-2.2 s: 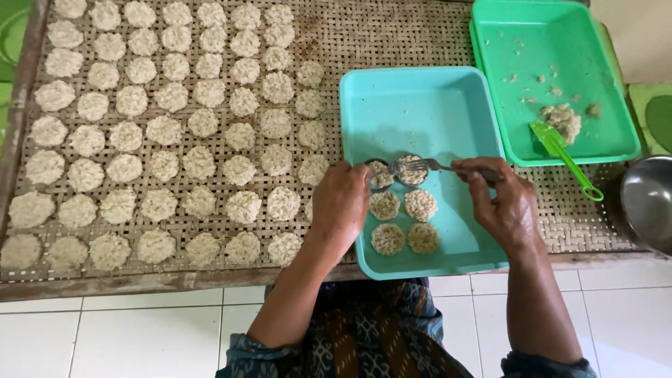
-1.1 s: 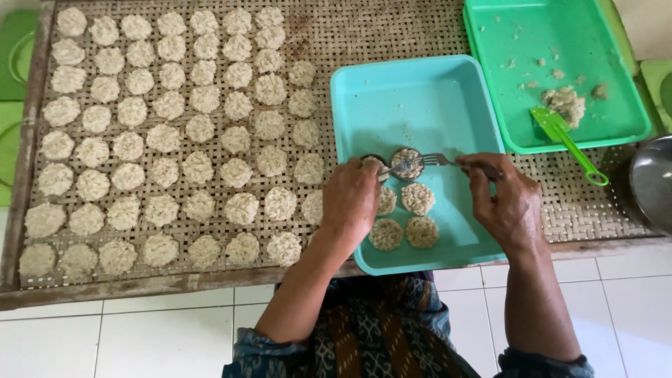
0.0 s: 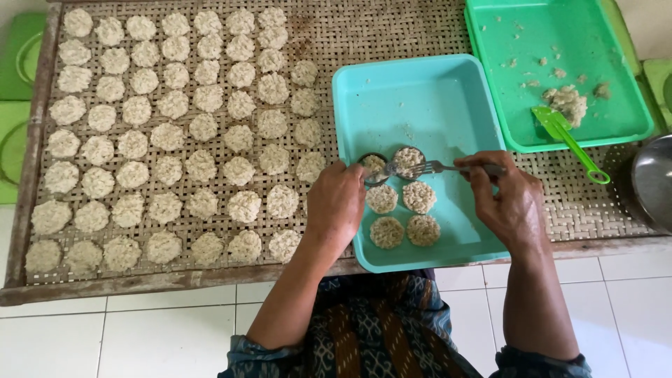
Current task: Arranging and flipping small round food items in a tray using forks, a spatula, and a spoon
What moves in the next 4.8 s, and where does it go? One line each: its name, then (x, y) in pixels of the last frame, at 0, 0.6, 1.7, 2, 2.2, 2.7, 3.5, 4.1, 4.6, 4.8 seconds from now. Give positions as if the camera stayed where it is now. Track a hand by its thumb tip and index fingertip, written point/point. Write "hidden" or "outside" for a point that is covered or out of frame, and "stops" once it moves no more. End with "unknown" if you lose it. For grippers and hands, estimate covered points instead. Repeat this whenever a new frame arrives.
small metal fork: (370, 175) (367, 181) (337, 176) (338, 175) (339, 174) (343, 173) (351, 176) (351, 174) (346, 172) (345, 172)
long metal fork: (458, 168) (459, 180) (413, 149) (409, 152) (406, 152) (409, 152) (435, 161) (428, 154) (419, 152) (419, 153)
left hand: (358, 181)/(361, 173) (351, 189)/(353, 185) (322, 183)/(325, 181) (324, 183)/(327, 180) (325, 182)/(328, 180) (329, 180)/(330, 177) (337, 184)/(338, 181) (340, 186)/(340, 180) (331, 182)/(334, 178) (330, 182)/(332, 177)
right hand: (477, 168)/(471, 160) (480, 179)/(477, 169) (426, 152)/(416, 145) (422, 154)/(412, 148) (420, 154)/(409, 150) (422, 154)/(412, 148) (450, 155)/(450, 147) (444, 154)/(436, 148) (437, 153)/(428, 146) (439, 153)/(430, 147)

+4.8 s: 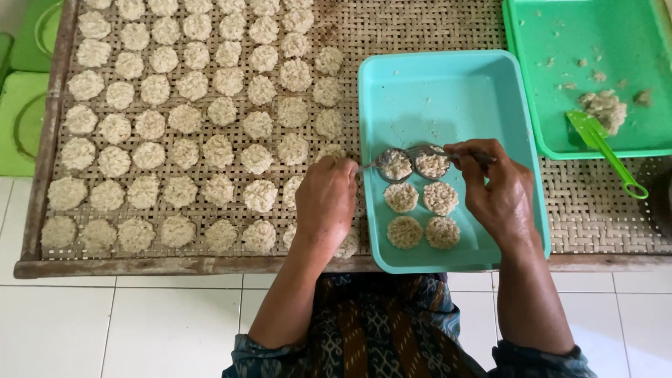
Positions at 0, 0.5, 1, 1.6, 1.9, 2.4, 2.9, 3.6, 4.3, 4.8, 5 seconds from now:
small metal fork: (364, 168) (359, 171) (351, 172) (358, 177) (361, 174) (365, 174) (375, 182) (367, 182) stops
long metal fork: (446, 154) (439, 159) (431, 163) (434, 155) (426, 154) (452, 150) (465, 164) (447, 160) (442, 165) (440, 167) (448, 160)
left hand: (348, 178)/(351, 172) (343, 180)/(345, 174) (335, 181)/(337, 178) (341, 190)/(344, 183) (345, 184)/(346, 178) (351, 183)/(351, 181) (360, 187)/(361, 182) (352, 191)/(355, 184) stops
right hand: (467, 156)/(459, 150) (456, 159)/(450, 154) (444, 166)/(432, 164) (448, 157)/(436, 153) (436, 158)/(425, 153) (469, 151)/(465, 144) (484, 161)/(483, 152) (465, 164)/(453, 158) (462, 166)/(453, 162) (459, 169)/(448, 164) (464, 166)/(455, 160)

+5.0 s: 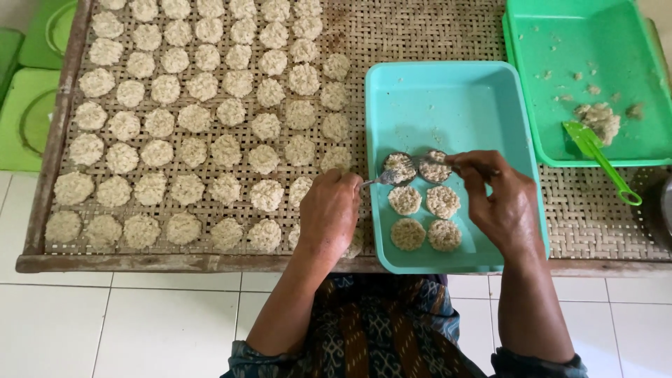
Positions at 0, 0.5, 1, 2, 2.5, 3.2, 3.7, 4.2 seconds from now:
small metal fork: (369, 183) (368, 184) (363, 179) (364, 180) (355, 174) (358, 176) (365, 179) (363, 180)
long metal fork: (449, 163) (455, 159) (440, 169) (439, 176) (431, 159) (426, 173) (429, 162) (445, 160)
left hand: (353, 194)/(355, 185) (353, 193)/(356, 186) (344, 188)/(348, 183) (345, 186)/(347, 181) (337, 184)/(341, 179) (340, 185)/(342, 181) (350, 188)/(352, 182) (349, 190)/(350, 182)
right hand: (465, 169)/(456, 163) (467, 165)/(457, 157) (461, 170)/(452, 164) (460, 178)/(450, 171) (449, 162)/(440, 157) (445, 173)/(435, 170) (443, 160)/(434, 157) (464, 162)/(454, 158)

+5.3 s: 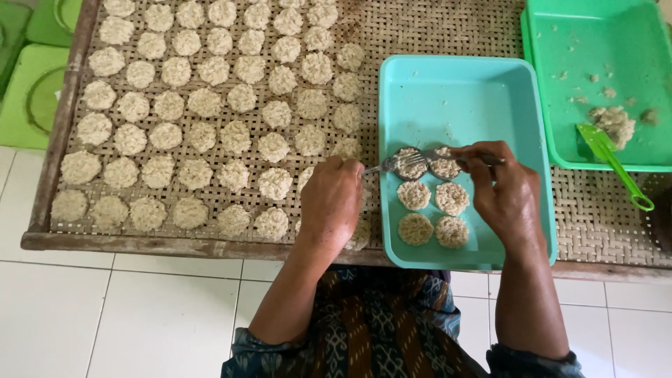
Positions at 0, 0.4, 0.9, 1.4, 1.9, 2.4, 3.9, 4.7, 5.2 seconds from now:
long metal fork: (454, 156) (459, 157) (461, 159) (441, 151) (444, 159) (456, 154) (448, 159) (473, 163) (460, 166)
right hand: (472, 160)/(463, 153) (477, 160)/(470, 153) (477, 162)/(468, 159) (459, 155)/(450, 150) (461, 158)/(452, 154) (475, 156)/(470, 149) (468, 161)/(460, 155) (491, 165)/(481, 161) (477, 168)/(469, 162)

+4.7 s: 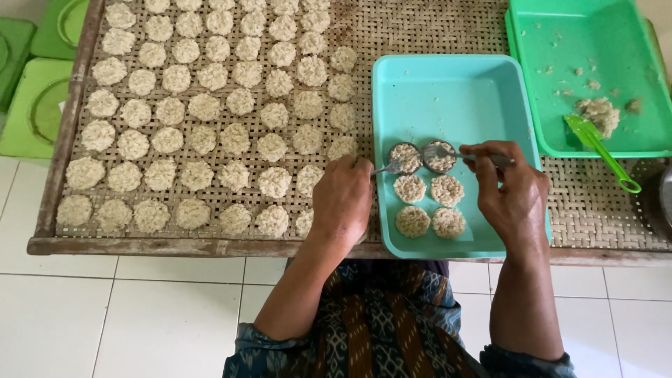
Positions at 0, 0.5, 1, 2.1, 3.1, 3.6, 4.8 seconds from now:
long metal fork: (465, 155) (453, 159) (464, 158) (468, 158) (450, 161) (447, 159) (453, 147)
left hand: (363, 178)/(365, 174) (365, 177)/(364, 172) (359, 174)/(361, 170) (365, 175)/(366, 173) (354, 178)/(357, 174) (350, 174)/(352, 167) (357, 169)/(359, 164)
right hand: (482, 156)/(473, 153) (470, 160)/(461, 155) (480, 160)/(479, 153) (485, 161)/(483, 154) (473, 163)/(465, 155) (472, 159)/(466, 152) (465, 147)/(457, 142)

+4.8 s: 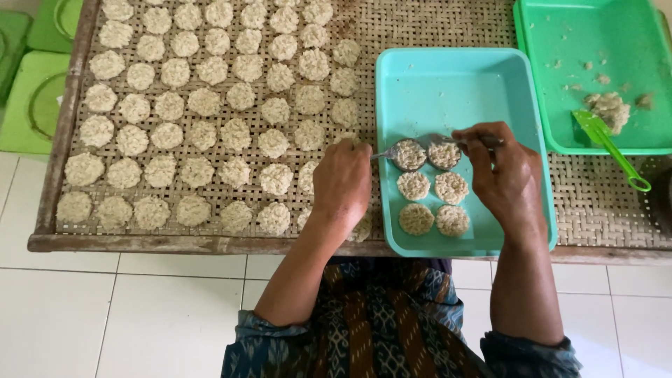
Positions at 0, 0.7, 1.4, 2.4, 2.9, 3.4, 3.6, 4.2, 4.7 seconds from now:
small metal fork: (376, 155) (366, 151) (381, 158) (386, 163) (387, 163) (381, 161) (379, 161) (384, 165) (388, 146)
long metal fork: (459, 141) (441, 141) (468, 145) (470, 156) (464, 150) (468, 151) (455, 153) (469, 150) (459, 130)
left hand: (359, 164)/(361, 158) (348, 162)/(350, 155) (366, 167)/(368, 162) (373, 173)/(373, 165) (371, 175)/(374, 169) (366, 169)/(367, 164) (365, 168)/(365, 163) (368, 174)/(370, 169) (374, 157)/(382, 146)
right hand: (472, 141)/(463, 136) (457, 143)/(448, 138) (481, 147)/(478, 141) (485, 158)/(483, 149) (481, 153)/(472, 148) (481, 154)/(469, 150) (475, 154)/(465, 151) (485, 151)/(480, 144) (478, 149)/(477, 149)

